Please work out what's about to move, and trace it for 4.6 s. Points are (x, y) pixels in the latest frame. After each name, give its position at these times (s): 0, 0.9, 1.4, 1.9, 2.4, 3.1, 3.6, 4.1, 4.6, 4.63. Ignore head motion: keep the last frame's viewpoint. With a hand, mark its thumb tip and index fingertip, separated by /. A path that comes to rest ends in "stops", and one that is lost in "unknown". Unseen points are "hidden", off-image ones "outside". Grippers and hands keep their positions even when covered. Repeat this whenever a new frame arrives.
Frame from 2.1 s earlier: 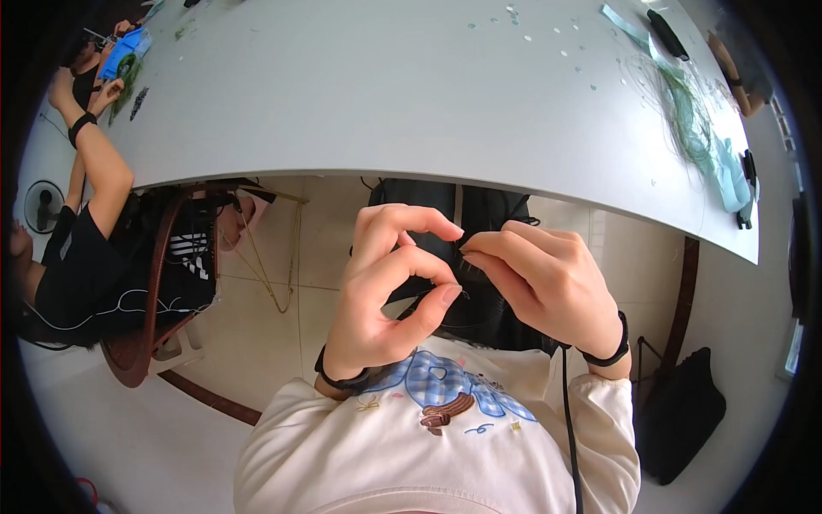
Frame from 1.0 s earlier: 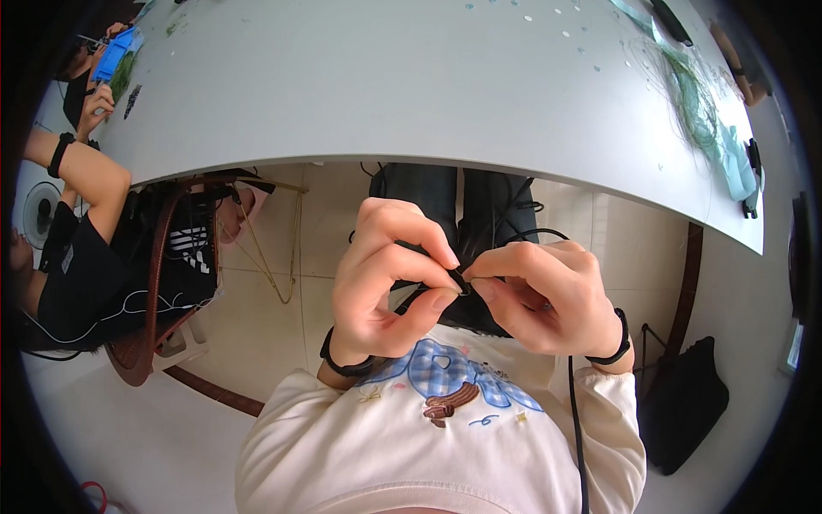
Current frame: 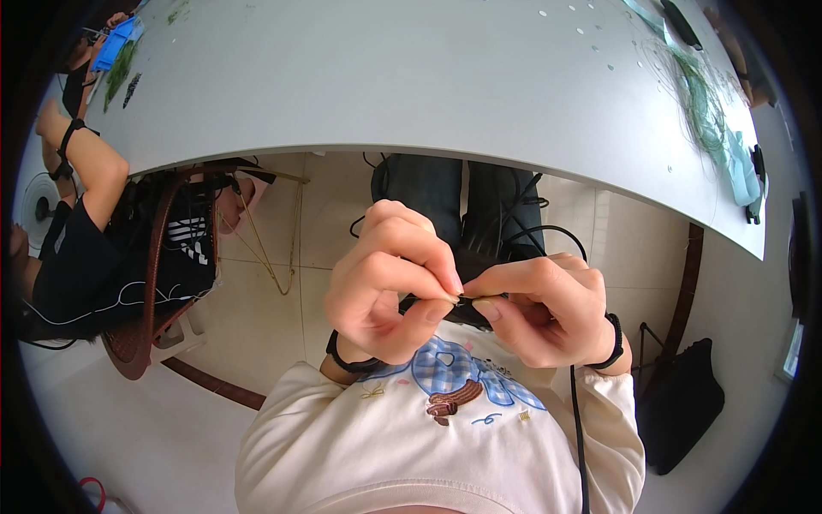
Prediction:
thin green thread-wrapped wire: (461, 299) (462, 296) (460, 288) (471, 246) (476, 241) (470, 247) (481, 259) (485, 268) (485, 283) (486, 283)
left hand: (455, 293)/(445, 291) (449, 289)/(440, 291) (449, 285)/(440, 287) (455, 242)/(452, 241) (462, 237)/(459, 237) unknown
right hand: (484, 302)/(481, 289) (489, 296)/(480, 286) (474, 263)/(469, 259) (474, 285)/(471, 280) (479, 278)/(468, 286) (501, 300)/(495, 298) (515, 284)/(512, 280) (521, 241)/(520, 237) (488, 248)/(483, 251) (487, 248)/(480, 253)

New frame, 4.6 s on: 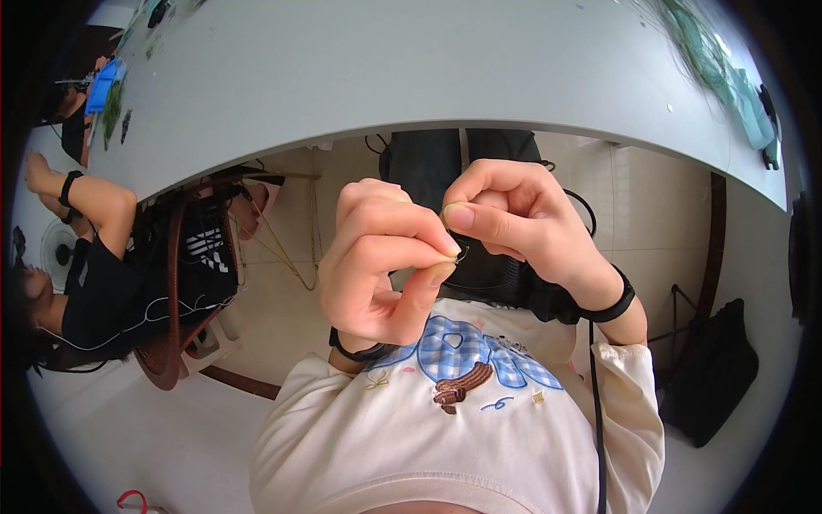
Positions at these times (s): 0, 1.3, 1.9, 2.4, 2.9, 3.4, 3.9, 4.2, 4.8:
thin green thread-wrapped wire: (460, 256) (497, 271) (482, 287) (466, 287) (493, 283) (499, 300) (492, 310) (482, 299) (506, 297)
left hand: (449, 253)/(437, 256) (478, 260)/(481, 267) (478, 276)/(470, 283) (467, 276)/(455, 288) (490, 272)/(484, 278) (504, 302)/(490, 313) (492, 300)/(480, 319) (485, 287)/(467, 306) (497, 282)/(492, 289)
right hand: (459, 218)/(455, 225) (528, 234)/(527, 235) (481, 259)/(488, 256) (469, 279)/(457, 284) (504, 336)/(498, 338) (512, 258)/(513, 261) (488, 284)/(480, 292) (477, 295)/(463, 304) (522, 340)/(521, 339)

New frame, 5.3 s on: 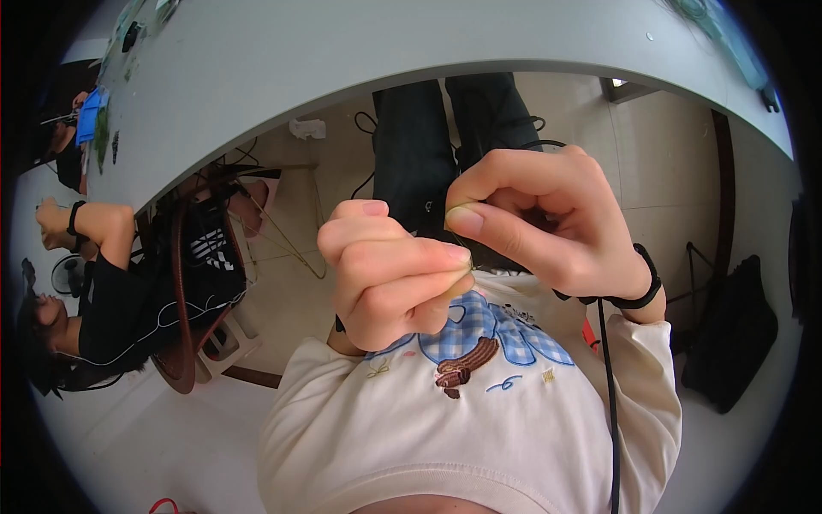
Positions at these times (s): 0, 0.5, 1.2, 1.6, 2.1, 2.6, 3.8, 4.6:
thin green thread-wrapped wire: (470, 262) (457, 256) (468, 268) (474, 264) (465, 271) (449, 239) (467, 266) (456, 248)
left hand: (484, 264)/(456, 270) (464, 252)/(439, 265) (474, 237)/(460, 246) (485, 261)/(461, 274) (473, 260)/(452, 279) (447, 232)/(431, 243) (470, 253)/(452, 276) (458, 238)/(437, 255)
right hand: (474, 221)/(476, 223) (451, 241)/(441, 257) (500, 278)/(488, 274) (475, 220)/(477, 222) (448, 235)/(453, 239) (470, 289)/(465, 299) (455, 230)/(461, 241) (478, 295)/(471, 307)

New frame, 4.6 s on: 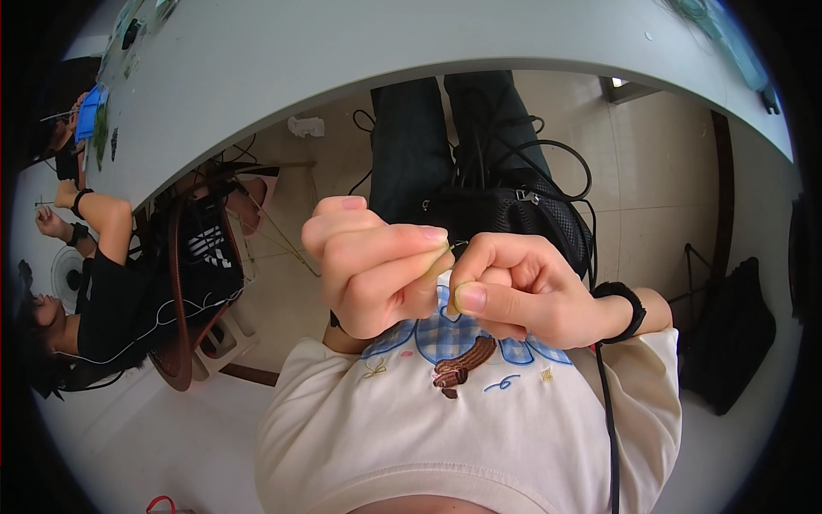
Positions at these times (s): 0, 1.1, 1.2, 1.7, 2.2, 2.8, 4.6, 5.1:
thin green thread-wrapped wire: (452, 247) (463, 266) (464, 267) (459, 275) (457, 276) (464, 262) (455, 266) (455, 270)
left hand: (454, 237)/(433, 254) (473, 257)/(451, 271) (474, 259)/(451, 276) (464, 276)/(440, 277) (478, 258)/(443, 282) (463, 257)/(439, 270) (462, 275)/(432, 280) (464, 283)/(426, 283)
right hand: (473, 294)/(466, 306) (459, 231)/(473, 236) (459, 237)/(469, 239) (461, 265)/(468, 269) (463, 280)/(456, 285) (477, 227)/(464, 249) (486, 227)/(458, 231) (487, 238)/(485, 222)

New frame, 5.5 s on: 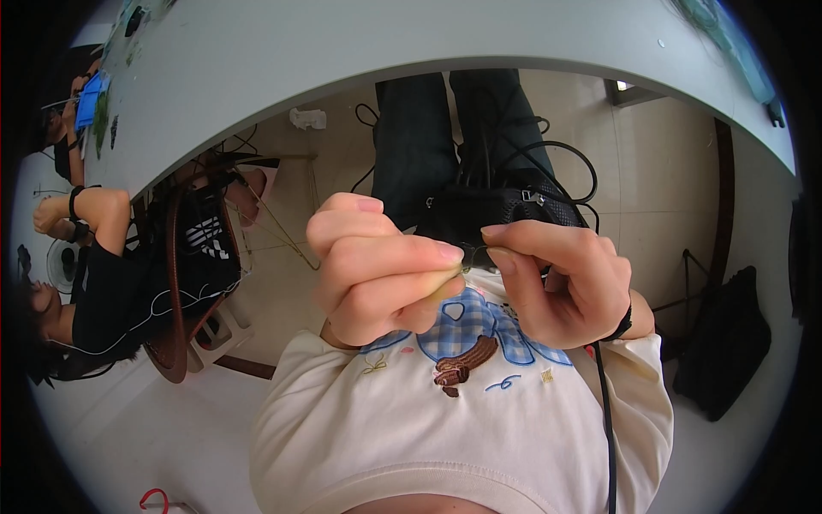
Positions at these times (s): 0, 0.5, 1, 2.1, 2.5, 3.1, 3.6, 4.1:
thin green thread-wrapped wire: (467, 263) (459, 262) (453, 248) (459, 257) (455, 253) stops
left hand: (472, 276)/(446, 276) (459, 256)/(431, 266) (456, 239)/(431, 249) (456, 257)/(435, 264) (452, 249)/(430, 260) (437, 272)/(412, 257) (448, 243)/(424, 255) (454, 255)/(430, 260)
right hand: (494, 243)/(502, 232) (500, 268)/(505, 254) (456, 273)/(454, 266) (526, 282)/(502, 233) (513, 252)/(516, 227) (512, 281)/(512, 268) (487, 272)/(487, 263) (460, 219)/(452, 217)

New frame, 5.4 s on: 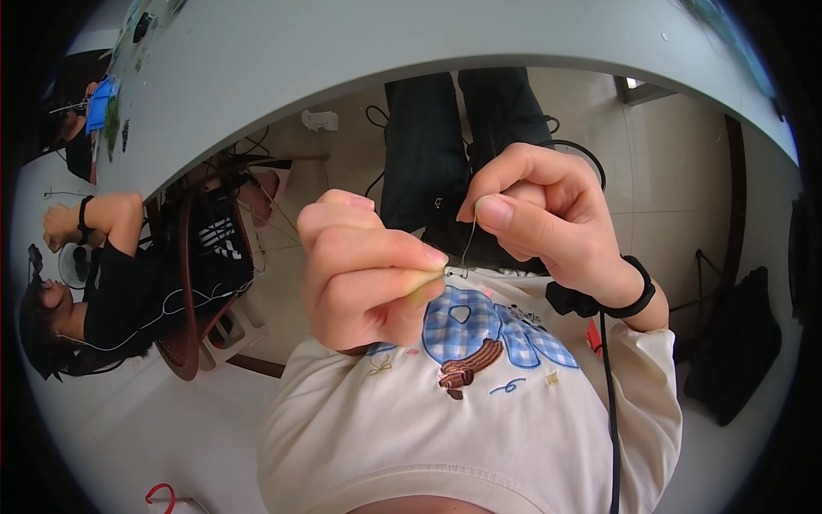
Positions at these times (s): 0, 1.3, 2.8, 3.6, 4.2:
thin green thread-wrapped wire: (460, 269) (464, 277) (460, 276) (447, 289) (426, 257)
left hand: (451, 263)/(426, 275) (464, 273)/(443, 285) (469, 289)/(438, 286) (456, 295)/(424, 296) (427, 250)/(400, 270)
right hand: (485, 205)/(475, 219) (544, 216)/(544, 243) (467, 234)/(471, 230) (444, 252)/(445, 250) (442, 252)/(437, 263)

